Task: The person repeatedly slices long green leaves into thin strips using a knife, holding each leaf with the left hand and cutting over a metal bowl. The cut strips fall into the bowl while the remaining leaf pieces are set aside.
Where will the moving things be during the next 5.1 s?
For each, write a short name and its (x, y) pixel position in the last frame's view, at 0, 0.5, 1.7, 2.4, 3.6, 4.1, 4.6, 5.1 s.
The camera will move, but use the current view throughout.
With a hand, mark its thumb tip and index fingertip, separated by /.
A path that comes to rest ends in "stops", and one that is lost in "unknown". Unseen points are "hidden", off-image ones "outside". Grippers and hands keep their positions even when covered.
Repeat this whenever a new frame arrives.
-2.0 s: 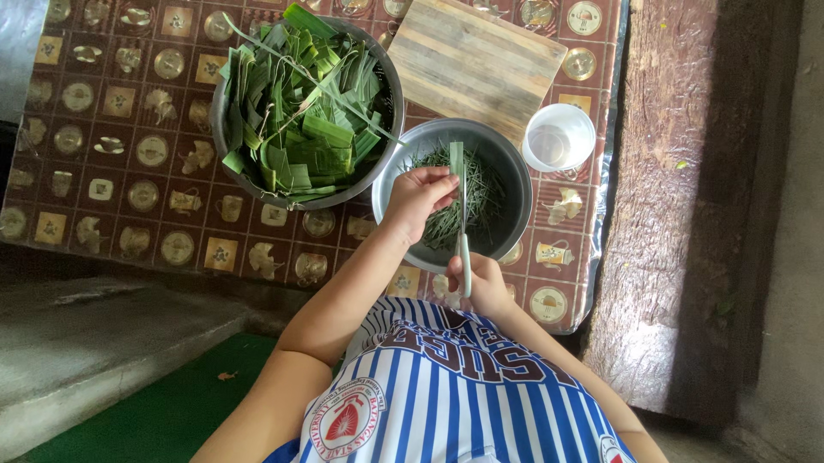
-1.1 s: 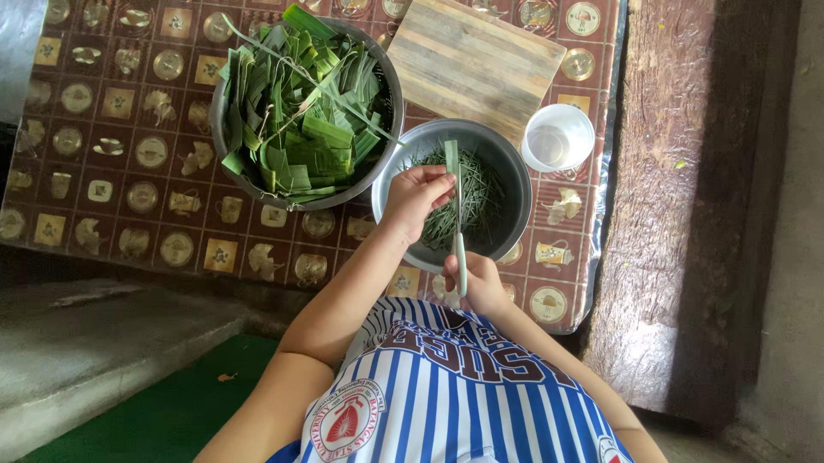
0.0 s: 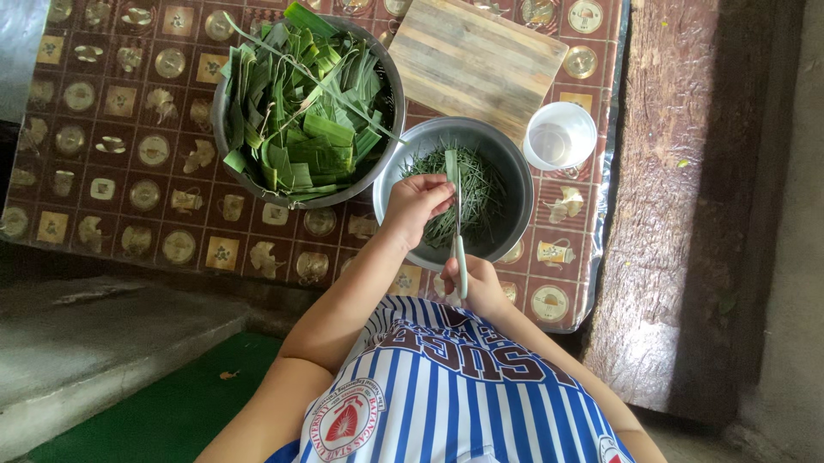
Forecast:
scissors with pale green handles: (458, 237) (465, 224) (463, 239) (462, 233) (460, 234) (466, 232) (461, 236) (478, 216)
narrow green leaf piece: (452, 168) (459, 177) (456, 162) (453, 160) (459, 166) (456, 163) (461, 162) (467, 204)
left hand: (447, 185)/(448, 180) (458, 195)/(457, 190) (451, 180)/(452, 174) (449, 178)/(450, 173) (453, 185)/(455, 177) (453, 183)/(453, 175) (456, 183)/(456, 174) (457, 215)/(459, 208)
right hand: (451, 261)/(446, 279) (453, 246)/(449, 268) (452, 260)/(450, 278) (454, 255)/(450, 276) (448, 253)/(446, 274) (455, 254)/(449, 272) (450, 255)/(449, 279) (475, 235)/(462, 259)

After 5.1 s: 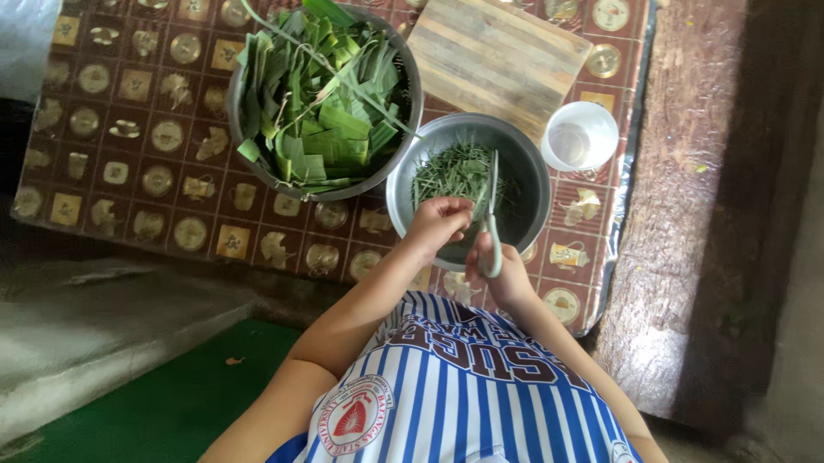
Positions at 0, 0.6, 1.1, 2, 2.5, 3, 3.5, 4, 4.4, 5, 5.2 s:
scissors with pale green handles: (491, 216) (494, 230) (487, 213) (481, 232) (478, 240) (481, 232) (481, 231) (472, 236) (480, 219) (469, 235) (471, 235)
wide rectangular green leaf piece: (344, 121) (347, 124) (402, 165) (459, 161) (462, 146) (474, 157) (462, 160) (459, 154) (468, 176) (454, 151) (457, 154)
left hand: (469, 214)/(472, 207) (348, 128)/(357, 119) (402, 178)/(399, 184) (471, 183)/(467, 177) (475, 169)/(472, 163) (480, 183)/(479, 172) (471, 186)/(468, 179) (466, 178)/(464, 167) (474, 199)/(471, 190) (462, 174)/(460, 166) (464, 176)/(462, 167)
right hand: (487, 235)/(472, 259) (480, 262)/(461, 263) (470, 246)/(454, 243) (470, 253)/(460, 272) (466, 261)/(462, 280) (467, 254)/(462, 272) (470, 251)/(464, 269) (459, 256)/(459, 279) (467, 242)/(464, 265) (459, 255)/(458, 278) (459, 253)/(457, 278)

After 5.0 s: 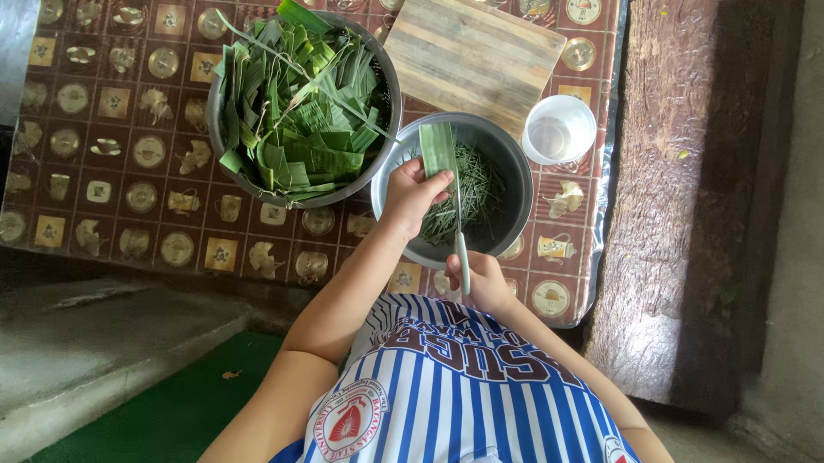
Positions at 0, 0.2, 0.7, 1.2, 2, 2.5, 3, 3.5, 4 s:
scissors with pale green handles: (460, 234) (461, 234) (473, 212) (462, 235) (476, 212) (461, 234) (470, 220) (463, 235) (463, 230)
wide rectangular green leaf piece: (438, 152) (440, 154) (457, 178) (440, 154) (453, 176) (442, 156) (456, 178) (442, 154) (448, 160)
left hand: (449, 174)/(447, 166) (451, 177)/(449, 167) (463, 200)/(462, 194) (450, 176)/(450, 168) (461, 199)/(460, 194) (452, 179)/(451, 171) (465, 201)/(464, 195) (453, 180)/(452, 173) (457, 186)/(458, 180)
right hand: (450, 255)/(450, 278) (449, 252)/(449, 278) (461, 237)/(458, 259) (451, 254)/(452, 277) (466, 237)/(462, 260) (449, 255)/(451, 279) (457, 243)/(456, 265) (455, 257)/(454, 278) (449, 252)/(449, 274)

